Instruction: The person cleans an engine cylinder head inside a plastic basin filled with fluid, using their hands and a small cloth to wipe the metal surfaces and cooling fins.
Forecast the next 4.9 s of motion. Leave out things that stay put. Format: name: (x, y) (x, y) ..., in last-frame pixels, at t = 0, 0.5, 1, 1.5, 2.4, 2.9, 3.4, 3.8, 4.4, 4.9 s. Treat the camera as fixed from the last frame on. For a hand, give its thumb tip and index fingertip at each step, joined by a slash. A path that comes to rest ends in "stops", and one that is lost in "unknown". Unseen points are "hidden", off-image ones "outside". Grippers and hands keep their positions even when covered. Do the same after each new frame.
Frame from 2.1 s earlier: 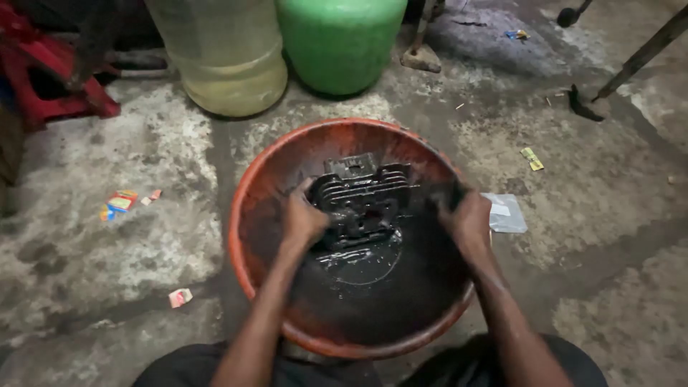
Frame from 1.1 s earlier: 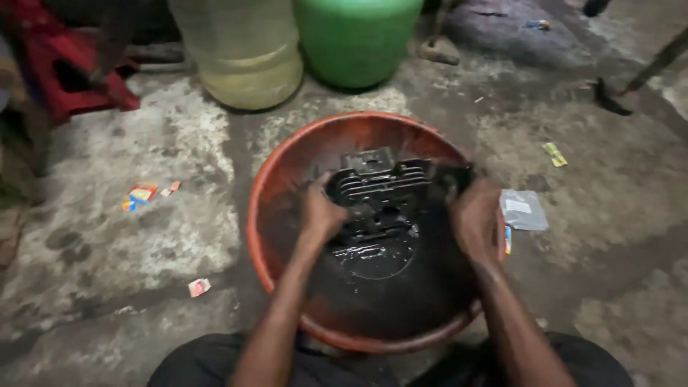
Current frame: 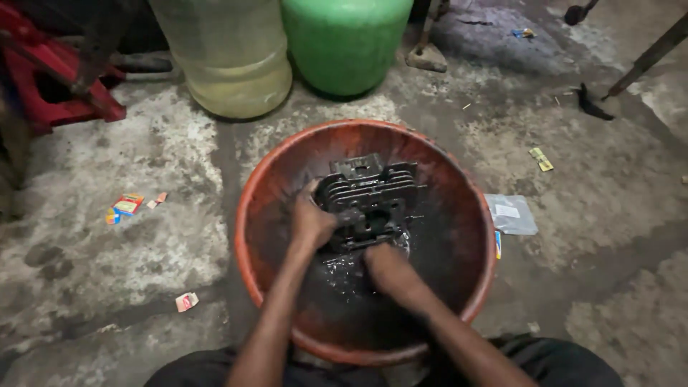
small dark cloth: (370, 264) (447, 187) (439, 197) (439, 174) (441, 193) (437, 194) (444, 182) (438, 187) (438, 187) (439, 177)
left hand: (357, 212)/(337, 180) (358, 214)/(340, 183) (356, 216)/(338, 184) (355, 214)/(338, 184) (357, 217)/(330, 184) (349, 214)/(333, 186) (355, 216)/(325, 181) (362, 220)/(318, 184) (351, 213)/(333, 185) (352, 217)/(336, 187)
right hand: (378, 262)/(380, 264) (459, 178)/(469, 173) (446, 195)/(450, 169) (444, 188)/(455, 163) (442, 184)/(448, 164) (436, 192)/(440, 173) (441, 177)/(446, 162) (439, 182)/(450, 162) (436, 184)/(443, 163) (437, 175)/(444, 161)

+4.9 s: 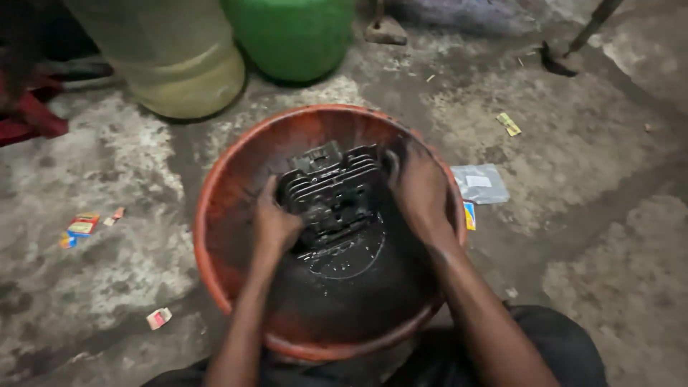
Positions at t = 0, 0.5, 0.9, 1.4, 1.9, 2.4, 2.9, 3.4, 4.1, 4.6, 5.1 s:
finned metal engine cylinder head: (330, 196) (330, 197) (325, 198) (330, 192) (332, 196) (335, 194) (335, 195) (338, 193) (329, 191) (322, 183) (317, 186)
small dark cloth: (396, 157) (400, 174) (408, 183) (394, 194) (399, 190) (401, 192) (406, 164) (415, 146) (408, 169) (385, 171) (394, 201)
left hand: (314, 209)/(293, 179) (318, 209)/(273, 177) (316, 210)/(279, 181) (306, 212)/(280, 178) (318, 216)/(281, 181) (319, 215)/(278, 177) (311, 214)/(299, 185) (311, 213)/(281, 176) (309, 200)/(295, 173) (304, 194)/(284, 171) (292, 192)/(280, 172)
right hand: (393, 155)/(398, 139) (402, 169)/(409, 139) (407, 177)/(413, 157) (397, 179)/(387, 179) (402, 186)/(393, 182) (408, 176)/(395, 171) (409, 157)/(427, 145) (418, 159)/(422, 129) (403, 169)/(414, 145) (395, 163)/(391, 137) (396, 201)/(396, 200)

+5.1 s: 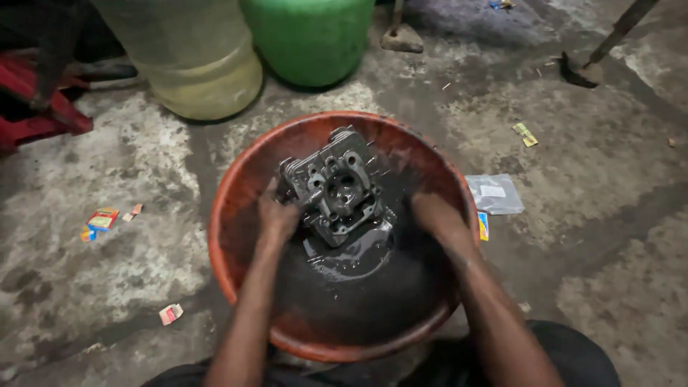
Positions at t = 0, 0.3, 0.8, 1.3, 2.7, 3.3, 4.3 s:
small dark cloth: (409, 206) (384, 230) (398, 168) (397, 171) (400, 175) (392, 181) (378, 238)
right hand: (411, 207)/(411, 205) (389, 229)/(389, 231) (415, 158)/(406, 145) (417, 167)/(414, 144) (407, 177)/(410, 156) (401, 175)/(402, 163) (385, 221)/(383, 224)

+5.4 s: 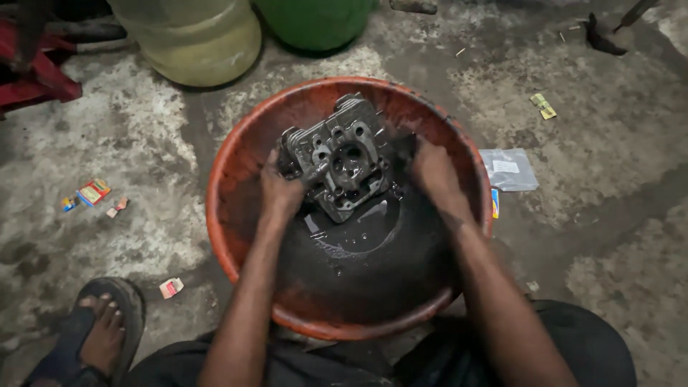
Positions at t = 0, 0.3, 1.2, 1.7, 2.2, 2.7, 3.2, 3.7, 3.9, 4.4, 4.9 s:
small dark cloth: (402, 148) (403, 150) (392, 166) (392, 170) (373, 198) (379, 190) (340, 162) (347, 179) (358, 161) (389, 138) (347, 160)
left hand: (319, 167)/(302, 145) (318, 169)/(297, 141) (320, 168)/(294, 143) (316, 167)/(294, 144) (319, 168)/(294, 140) (318, 167)/(296, 144) (298, 159)/(289, 142) (294, 156)/(282, 143) (295, 160)/(281, 149) (295, 164)/(281, 150) (290, 167)/(277, 151)
right hand: (411, 151)/(415, 141) (407, 156)/(411, 143) (414, 165)/(413, 170) (412, 165)/(412, 172) (375, 205)/(386, 198) (385, 194)/(396, 196) (353, 175)/(345, 144) (354, 194)/(341, 177) (359, 152)/(361, 132) (382, 134)/(389, 122) (349, 166)/(343, 142)

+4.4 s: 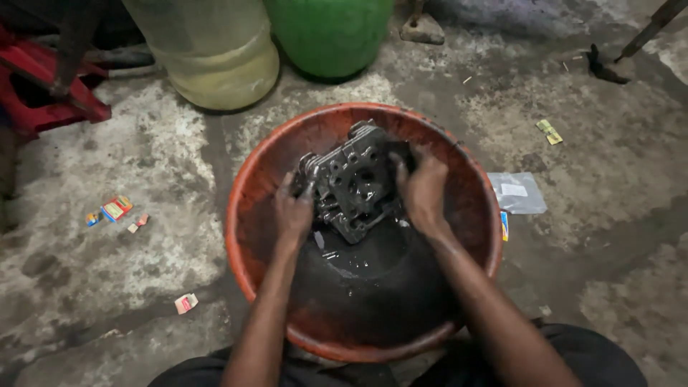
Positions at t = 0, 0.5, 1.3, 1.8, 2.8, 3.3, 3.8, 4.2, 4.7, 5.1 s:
small dark cloth: (400, 160) (359, 181) (407, 175) (396, 180) (361, 182) (381, 191) (366, 179) (363, 188) (398, 217) (424, 204)
left hand: (307, 182)/(294, 168) (302, 184)/(290, 169) (308, 179)/(294, 165) (308, 177)/(286, 165) (311, 174)/(291, 164) (314, 174)/(293, 165) (314, 175)/(293, 166) (310, 174)/(289, 167) (316, 179)/(285, 166) (327, 169)/(301, 165)
right hand: (394, 156)/(400, 144) (361, 186)/(356, 164) (405, 186)/(421, 178) (383, 189)/(393, 177) (364, 192)/(371, 176) (380, 201)/(392, 193) (376, 188)/(390, 190) (377, 195)/(385, 192) (408, 217)/(406, 213) (433, 195)/(433, 202)

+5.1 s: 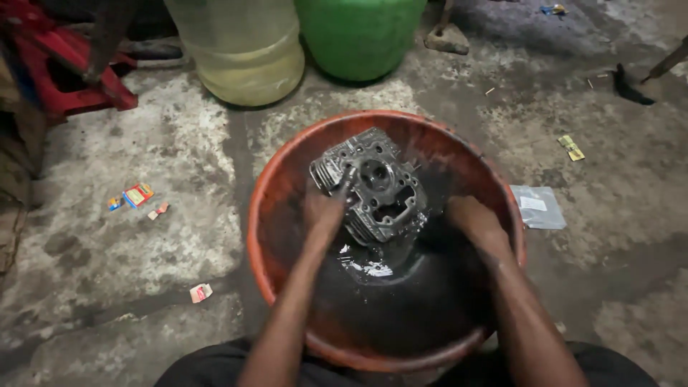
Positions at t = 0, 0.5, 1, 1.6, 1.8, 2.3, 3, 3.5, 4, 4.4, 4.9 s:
finned metal engine cylinder head: (367, 186) (356, 188) (350, 186) (351, 190) (349, 191) (345, 185) (350, 189) stops
small dark cloth: (442, 216) (411, 240) (394, 173) (356, 125) (347, 116) (386, 197) (371, 264) (364, 134) (364, 105) (419, 240) (372, 262)
left hand: (351, 176)/(323, 171) (329, 178)/(323, 176) (328, 175)/(312, 177) (327, 172)/(315, 176) (325, 174)/(321, 173) (325, 172)/(314, 176) (324, 178)/(311, 180) (325, 176)/(316, 180) (327, 176)/(315, 180) stops
right hand: (452, 207)/(451, 215) (416, 244)/(418, 239) (391, 190)/(386, 165) (340, 149)/(339, 133) (331, 142)/(332, 121) (388, 209)/(390, 194) (388, 275)/(385, 254) (358, 158)/(347, 137) (356, 130)/(353, 105) (419, 238)/(418, 235) (388, 268)/(387, 270)

